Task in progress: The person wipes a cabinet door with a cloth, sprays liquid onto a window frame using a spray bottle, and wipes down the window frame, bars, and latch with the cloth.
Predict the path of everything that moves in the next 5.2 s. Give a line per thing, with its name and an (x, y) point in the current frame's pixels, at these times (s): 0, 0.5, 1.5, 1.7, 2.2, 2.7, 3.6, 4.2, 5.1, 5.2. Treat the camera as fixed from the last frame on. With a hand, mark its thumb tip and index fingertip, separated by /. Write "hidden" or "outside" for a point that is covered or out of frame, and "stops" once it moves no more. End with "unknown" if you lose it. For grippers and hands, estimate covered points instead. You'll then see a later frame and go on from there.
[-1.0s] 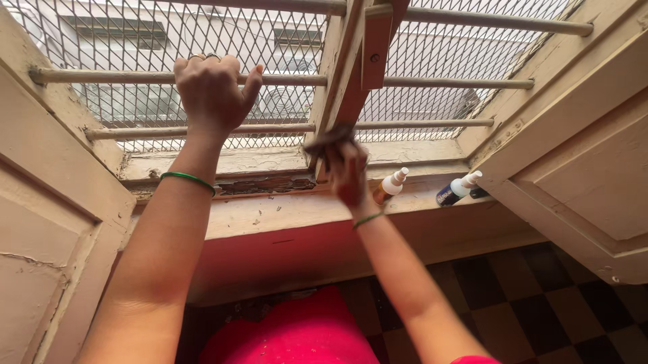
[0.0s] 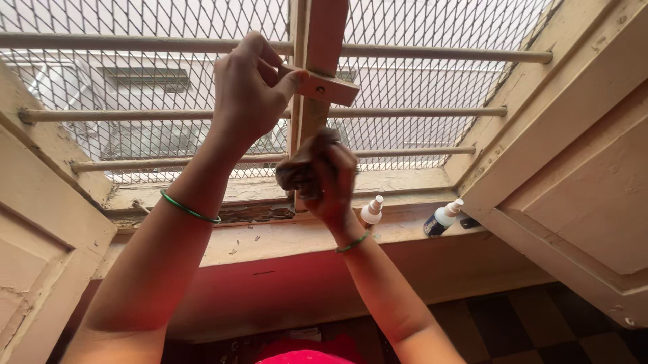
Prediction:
dark brown cloth: (304, 170) (343, 137) (339, 129) (300, 121) (303, 134) (302, 127) (307, 80) (380, 101) (321, 126) (324, 144)
left hand: (304, 72)/(278, 65) (304, 79)/(279, 75) (293, 82)/(268, 77) (292, 81)/(265, 75) (291, 87)/(268, 81) (292, 84)/(266, 78) (276, 102)/(278, 88) (279, 115)/(282, 105) (301, 106)/(292, 78) (303, 108)/(292, 77)
right hand: (304, 161)/(317, 144) (326, 138)/(330, 123) (332, 125)/(339, 110) (287, 134)/(291, 117) (289, 136)/(304, 118) (288, 139)/(291, 123) (294, 108)/(291, 92) (355, 112)/(355, 97) (311, 140)/(314, 120) (322, 147)/(318, 138)

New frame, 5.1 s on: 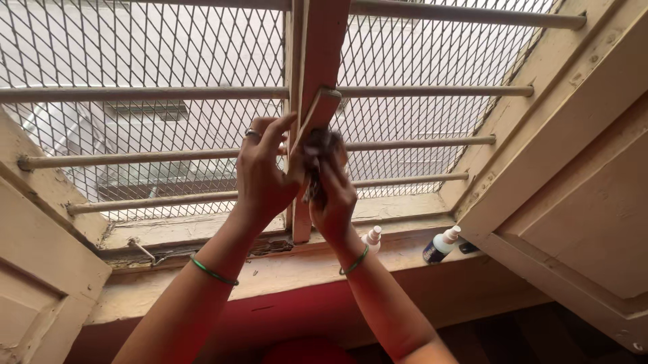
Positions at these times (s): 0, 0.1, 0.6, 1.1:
dark brown cloth: (322, 157) (326, 175) (339, 166) (328, 167)
left hand: (303, 141)/(294, 115) (306, 142)/(295, 115) (324, 140)/(307, 141) (348, 55)/outside
right hand: (313, 171)/(315, 151) (323, 178)/(320, 168) (330, 180)/(333, 162) (322, 177)/(322, 163)

